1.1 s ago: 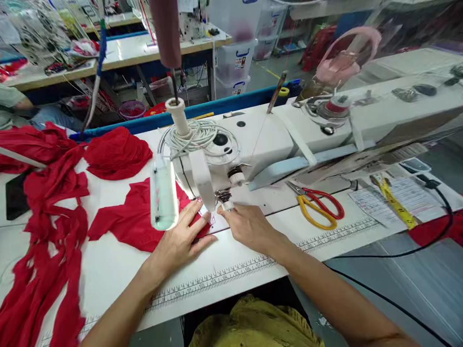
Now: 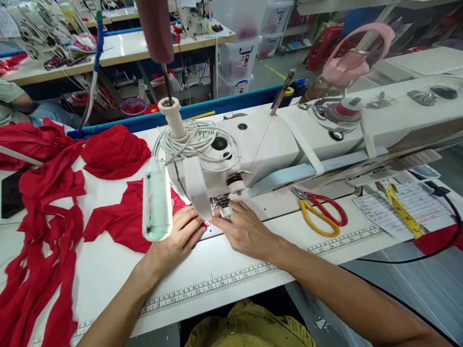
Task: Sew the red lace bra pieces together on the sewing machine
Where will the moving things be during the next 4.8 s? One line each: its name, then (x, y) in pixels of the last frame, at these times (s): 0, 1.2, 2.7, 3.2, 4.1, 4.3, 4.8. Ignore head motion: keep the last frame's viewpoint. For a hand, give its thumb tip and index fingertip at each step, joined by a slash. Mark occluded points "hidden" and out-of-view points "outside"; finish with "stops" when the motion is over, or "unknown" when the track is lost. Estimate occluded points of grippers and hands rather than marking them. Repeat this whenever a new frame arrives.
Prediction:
red lace bra: (135, 216) (130, 210) outside (207, 255) (205, 246) (205, 244) (206, 241)
left hand: (203, 226)/(208, 217) (193, 220)/(206, 211) outside/(122, 301) (206, 267)/(203, 247) (201, 264)/(192, 233) (194, 261)/(195, 238) (183, 263)/(201, 252)
right hand: (225, 221)/(211, 221) (230, 219)/(215, 219) (266, 304)/(263, 292) (220, 254)/(211, 247) (214, 268)/(210, 241) stops

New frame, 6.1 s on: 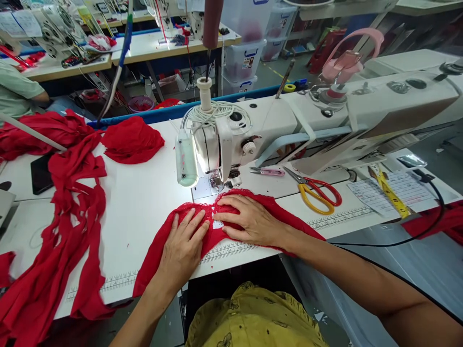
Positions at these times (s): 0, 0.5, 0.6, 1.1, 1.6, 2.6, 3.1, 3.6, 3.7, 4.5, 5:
red lace bra: (214, 220) (214, 220) (214, 221) (214, 213) (214, 211) (218, 220) (310, 269) hidden hidden outside outside
left hand: (196, 235)/(212, 222) (197, 235)/(210, 224) (203, 232)/(212, 224) (207, 226)/(202, 206) (207, 226)/(202, 202) (202, 272)/(199, 253) unknown
right hand: (225, 226)/(215, 218) (225, 225)/(214, 218) (225, 225)/(213, 215) (223, 227)/(217, 200) (224, 227)/(217, 198) (276, 274)/(267, 251) (343, 287)/(321, 281) unknown

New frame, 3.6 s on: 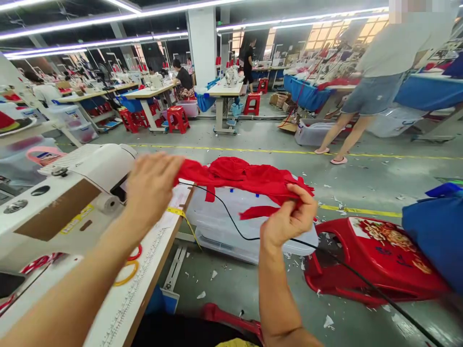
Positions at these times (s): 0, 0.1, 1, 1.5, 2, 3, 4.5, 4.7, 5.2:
red lace bra: (235, 176) (243, 179) (245, 196) (243, 214) hidden hidden hidden hidden hidden
left hand: (169, 178)/(181, 163) (191, 183)/(206, 171) unknown
right hand: (290, 198)/(288, 182) (292, 196)/(285, 183) (242, 208)/(242, 200) (205, 219)/(205, 211) outside unknown

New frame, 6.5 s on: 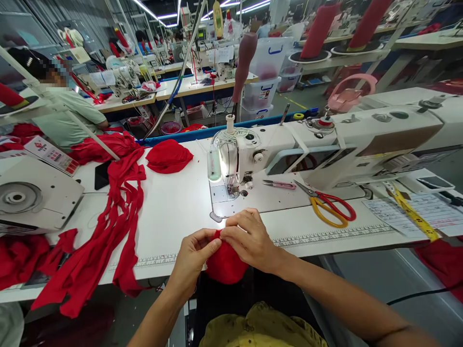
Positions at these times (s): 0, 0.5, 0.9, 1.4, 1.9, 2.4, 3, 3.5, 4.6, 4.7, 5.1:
red bra cup piece: (226, 260) (227, 261) (226, 261) (230, 263) (226, 262) (227, 261) (229, 262) (212, 265) (225, 249) stops
left hand: (226, 239)/(226, 233) (224, 238)/(225, 234) (223, 234)/(226, 237) (227, 242)/(227, 237) (221, 240)/(222, 235) (221, 243)/(224, 236) (221, 243)/(227, 243) (204, 242)/(206, 248) (210, 223)/(209, 225) (215, 221)/(212, 224) (216, 222)/(214, 224)
right hand: (227, 230)/(224, 235) (232, 235)/(223, 241) (233, 241)/(226, 249) (228, 234)/(228, 239) (231, 250)/(220, 252) (230, 252)/(223, 253) (226, 238)/(223, 238) (217, 253)/(223, 248) (238, 228)/(237, 222) (237, 229)/(236, 219) (239, 226)/(236, 230)

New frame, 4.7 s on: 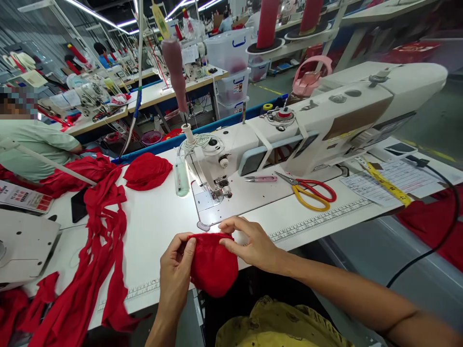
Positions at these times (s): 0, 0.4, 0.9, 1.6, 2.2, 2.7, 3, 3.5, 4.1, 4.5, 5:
red bra cup piece: (214, 264) (214, 265) (203, 266) (205, 267) (213, 264) (216, 272) (218, 276) (217, 279) (206, 271) (210, 268) (212, 272)
scissors with red and yellow handles: (308, 191) (308, 191) (308, 191) (308, 191) (304, 191) (284, 210) (260, 244) (252, 249) (281, 203) (284, 197) (284, 197)
left hand: (196, 237)/(197, 239) (197, 239)/(198, 240) (182, 244)/(182, 246) (183, 247)/(183, 249) (205, 235)/(208, 242) (212, 243)/(216, 252) (215, 245)/(218, 254) (214, 248)/(215, 258) (193, 246)/(194, 250) (192, 243)/(193, 253) (203, 250)/(196, 247)
right hand: (222, 240)/(218, 230) (222, 237)/(220, 242) (209, 239)/(210, 242) (211, 238)/(211, 230) (316, 198)/(310, 192) (290, 214)/(283, 212) (250, 259)/(258, 235) (242, 266)/(260, 242) (278, 203)/(286, 200) (229, 237)/(226, 236) (216, 243)/(219, 248)

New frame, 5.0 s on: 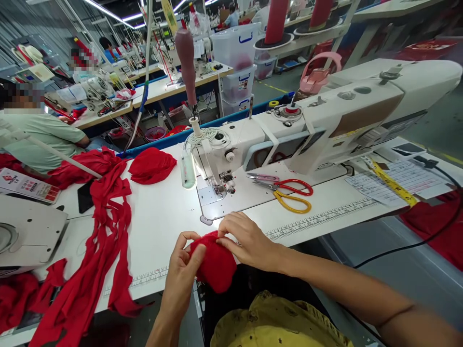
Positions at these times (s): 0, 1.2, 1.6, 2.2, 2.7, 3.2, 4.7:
red bra cup piece: (215, 262) (217, 262) (220, 263) (222, 263) (224, 263) (221, 259) (224, 253)
scissors with red and yellow handles: (287, 193) (283, 194) (269, 222) (260, 239) (261, 238) (270, 221) (287, 195)
left hand: (207, 241)/(199, 238) (202, 244)/(208, 247) (209, 242)/(216, 240) (207, 244)/(216, 241) (212, 245)/(220, 243) (209, 238)/(215, 235) (209, 233)/(213, 230)
right hand: (219, 235)/(222, 240) (296, 197)/(286, 189) (271, 222)/(271, 212) (262, 235)/(270, 223) (263, 235)/(268, 222) (269, 222)/(277, 212) (228, 222)/(222, 225)

